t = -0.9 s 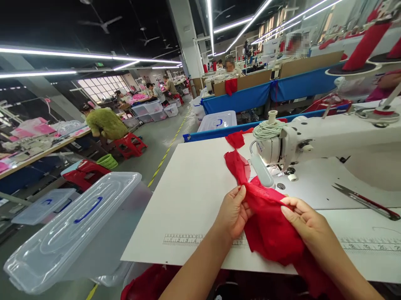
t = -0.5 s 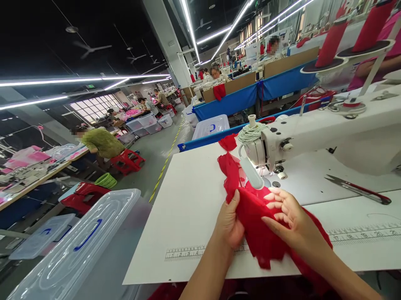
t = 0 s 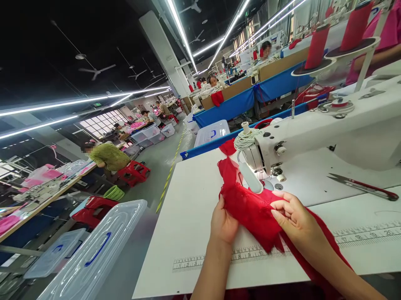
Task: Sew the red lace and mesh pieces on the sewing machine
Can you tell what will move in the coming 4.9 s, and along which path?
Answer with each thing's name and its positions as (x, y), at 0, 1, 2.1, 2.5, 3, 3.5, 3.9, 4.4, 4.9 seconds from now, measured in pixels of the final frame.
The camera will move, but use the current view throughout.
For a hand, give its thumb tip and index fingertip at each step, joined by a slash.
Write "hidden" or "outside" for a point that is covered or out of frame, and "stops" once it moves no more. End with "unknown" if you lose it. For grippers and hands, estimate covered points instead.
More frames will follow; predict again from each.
red lace and mesh fabric piece: (321, 233) (321, 233) (301, 232) (295, 232) (289, 222) (297, 231) (306, 225) (280, 224) (291, 226)
left hand: (224, 194)/(231, 182) (222, 193)/(230, 183) (219, 172)/(218, 165) (270, 252)/(281, 244) (315, 260)/(311, 242) (314, 267)/(324, 276) (294, 232)/(290, 220) (292, 227)/(291, 255) (273, 213)/(287, 217)

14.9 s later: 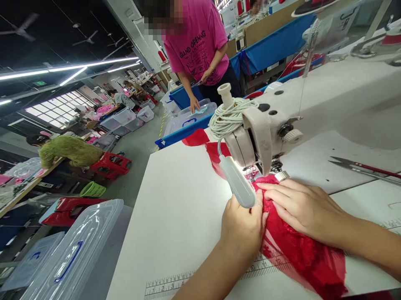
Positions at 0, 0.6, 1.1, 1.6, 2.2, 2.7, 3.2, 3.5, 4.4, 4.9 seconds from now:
red lace and mesh fabric piece: (298, 243) (296, 243) (297, 241) (297, 239) (296, 237) (298, 236) (299, 238) (295, 236) (291, 227) (289, 224)
left hand: (262, 208)/(259, 190) (261, 207)/(260, 191) (262, 207)/(259, 189) (262, 209)/(259, 187) (273, 217)/(260, 189) (285, 229)/(263, 196) (288, 233)/(264, 195) (284, 227)/(261, 193) (273, 218)/(261, 201) (295, 239)/(266, 197)
right hand: (278, 200)/(259, 194) (276, 198)/(261, 192) (276, 196)/(261, 192) (278, 195)/(260, 190) (275, 193)/(260, 191) (283, 200)/(263, 196) (285, 199)/(264, 194) (283, 196)/(263, 192) (282, 199)/(267, 204) (284, 196)/(271, 202)

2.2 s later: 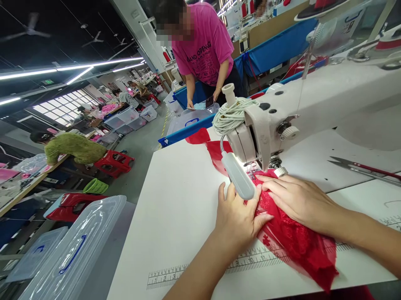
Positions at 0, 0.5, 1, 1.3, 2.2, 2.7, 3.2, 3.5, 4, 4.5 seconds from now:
red lace and mesh fabric piece: (293, 232) (296, 231) (296, 232) (293, 231) (289, 221) (288, 219) (283, 213) (282, 211) (281, 212) (280, 207)
left hand: (272, 213)/(260, 186) (283, 223)/(263, 192) (286, 227)/(264, 192) (282, 222)/(261, 189) (272, 212)/(261, 197) (292, 232)/(265, 193) (283, 222)/(260, 188) (281, 219)/(259, 185) (273, 219)/(256, 185) (275, 237)/(271, 246)
right hand: (275, 190)/(260, 188) (282, 197)/(263, 193) (284, 196)/(264, 191) (282, 193)/(263, 189) (281, 196)/(267, 201) (283, 193)/(270, 199) (280, 187)/(270, 195) (279, 186)/(266, 190) (283, 185)/(264, 187) unknown

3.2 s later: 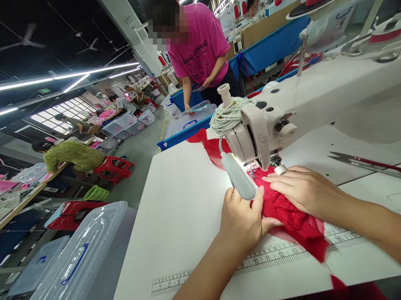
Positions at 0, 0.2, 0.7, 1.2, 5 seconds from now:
left hand: (286, 221)/(261, 187) (284, 217)/(260, 184) (276, 218)/(257, 185) (278, 237)/(275, 246) (293, 240)/(268, 196)
right hand: (282, 186)/(272, 194) (280, 184)/(268, 189) (284, 183)/(265, 186) unknown

